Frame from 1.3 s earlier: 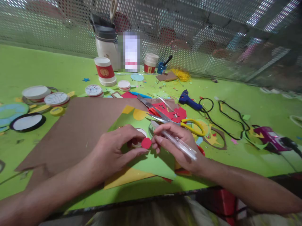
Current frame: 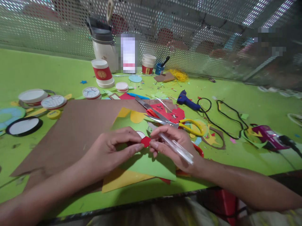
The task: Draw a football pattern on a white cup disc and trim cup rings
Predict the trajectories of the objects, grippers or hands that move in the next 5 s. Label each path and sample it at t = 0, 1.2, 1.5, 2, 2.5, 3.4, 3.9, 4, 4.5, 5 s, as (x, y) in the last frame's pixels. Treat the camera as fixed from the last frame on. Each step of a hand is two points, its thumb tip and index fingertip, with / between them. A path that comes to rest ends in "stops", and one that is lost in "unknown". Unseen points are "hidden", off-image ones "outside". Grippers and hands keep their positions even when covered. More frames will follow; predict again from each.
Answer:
translucent white pen: (174, 146) (167, 144) (167, 145) (177, 138) (187, 129) (180, 132) (174, 128) (172, 125) (170, 126) (168, 127)
left hand: (142, 146)/(147, 149) (137, 149)/(139, 125) (137, 147)/(138, 123) (137, 146)/(138, 123) (141, 149)/(139, 125) (139, 148)/(141, 136) (137, 148)/(144, 136) (136, 148)/(144, 137) (139, 150)/(141, 125) (135, 148)/(142, 123)
right hand: (148, 149)/(152, 138) (155, 142)/(152, 141) (155, 141)/(152, 141) (160, 133)/(152, 129) (165, 130)/(167, 134) (160, 129)/(158, 132) (151, 130)/(154, 134) (152, 127)/(155, 133) (150, 129)/(154, 135) (149, 132)/(149, 133)

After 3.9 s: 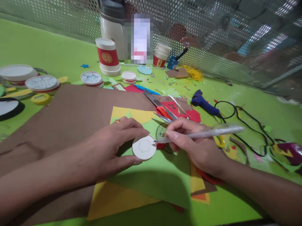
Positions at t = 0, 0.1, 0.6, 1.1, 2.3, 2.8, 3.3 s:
small red paper hexagon: (160, 146) (160, 146) hidden hidden (163, 144) (162, 145) (161, 138)
translucent white pen: (198, 135) (195, 131) (191, 132) (189, 133) (190, 157) (180, 158) (177, 155)
left hand: (141, 154)/(151, 139) (140, 154)/(152, 140) (144, 157)/(148, 125) (139, 154)/(150, 122) (139, 153)/(148, 122) (141, 153)/(151, 121) (141, 154)/(149, 124)
right hand: (164, 134)/(168, 139) (166, 130)/(169, 139) (162, 132)/(167, 141) (161, 135)/(160, 137) (167, 145)/(162, 149) (164, 144)/(161, 146) (173, 139)/(163, 143)

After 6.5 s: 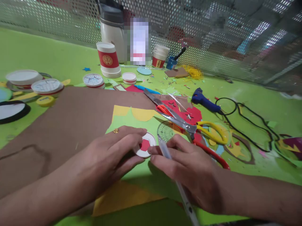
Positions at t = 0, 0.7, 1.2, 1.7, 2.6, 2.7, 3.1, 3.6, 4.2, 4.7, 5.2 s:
translucent white pen: (178, 181) (173, 177) (178, 176) (179, 169) (174, 163) (173, 164) (172, 163) (171, 165) (183, 173) (180, 172) (182, 176)
right hand: (165, 175)/(147, 167) (163, 171)/(146, 164) (166, 167)/(151, 168) (166, 165)/(155, 164) (162, 159)/(149, 153) (162, 160)/(149, 154) (162, 158)/(148, 153) (161, 160)/(146, 153) (166, 166)/(155, 160) (164, 167)/(152, 161) (165, 168)/(151, 162)

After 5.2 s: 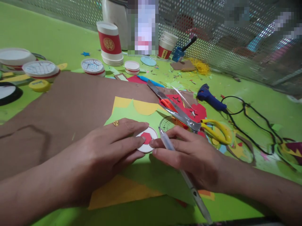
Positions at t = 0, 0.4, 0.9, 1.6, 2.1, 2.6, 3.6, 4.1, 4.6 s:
translucent white pen: (183, 174) (181, 167) (180, 167) (180, 166) (233, 135) (204, 136) (202, 139) (207, 141) (225, 140)
left hand: (142, 150)/(149, 147) (143, 149)/(152, 147) (138, 148)/(147, 142) (137, 150)/(148, 142) (137, 151)/(149, 146) (136, 152)/(151, 145) (136, 152)/(150, 145) (135, 150)/(149, 146) (138, 150)/(148, 146)
right hand: (165, 164)/(151, 157) (168, 157)/(154, 150) (167, 161)/(152, 153) (166, 161)/(152, 153) (177, 134)/(167, 131) (160, 138)/(159, 136) (160, 139)/(159, 139) (160, 143)/(161, 143) (169, 135)/(164, 130)

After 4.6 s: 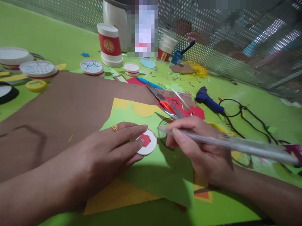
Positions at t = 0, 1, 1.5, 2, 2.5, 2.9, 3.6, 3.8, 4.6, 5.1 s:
white paper cup disc with drawn hexagon: (145, 142) (134, 132) (139, 135) (145, 138) (147, 149) (148, 137) (134, 128) (137, 130) (140, 137) (147, 140)
small red paper hexagon: (144, 141) (134, 130) (139, 133) (144, 136) (153, 140) (147, 141) (136, 143) stops
translucent white pen: (224, 143) (205, 141) (199, 147) (185, 152) (161, 152) (163, 150) (169, 146) (168, 147) (162, 144) (162, 144)
left hand: (137, 152)/(147, 148) (125, 133)/(146, 117) (125, 138)/(153, 121) (132, 145)/(157, 125) (146, 155)/(155, 116) (130, 155)/(163, 141) (135, 137)/(139, 104) (140, 144)/(134, 100) (136, 152)/(144, 114) (143, 154)/(150, 117)
right hand: (168, 137)/(164, 133) (180, 132)/(174, 128) (181, 134)/(174, 129) (166, 142)/(164, 135) (154, 141)/(154, 139) (151, 143)/(153, 135) (156, 137)/(156, 130) (157, 138)/(155, 130) (171, 133)/(156, 128) (156, 144)/(149, 135)

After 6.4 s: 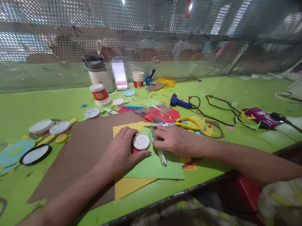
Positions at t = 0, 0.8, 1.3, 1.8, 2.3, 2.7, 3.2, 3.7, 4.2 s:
white paper cup disc with drawn hexagon: (141, 142) (143, 142) (144, 142) (147, 142) (146, 141) (146, 142) (146, 143) (147, 142) (149, 140)
translucent white pen: (159, 146) (179, 113) (176, 122) (179, 122) (176, 118) (174, 118) (183, 121) (175, 125) (182, 123)
left hand: (148, 150)/(140, 136) (145, 149)/(141, 136) (146, 149)/(142, 140) (148, 149)/(144, 136) (149, 147)/(148, 136) (150, 148)/(148, 138) (148, 149)/(148, 134) (150, 155)/(146, 130) (146, 146)/(148, 135)
right hand: (157, 143)/(159, 148) (164, 112)/(169, 116) (162, 121)/(161, 126) (157, 123)/(162, 129) (156, 126)/(157, 129) (156, 127)/(157, 133) (156, 134)/(157, 134) (154, 136)/(156, 137) (156, 132)/(155, 134)

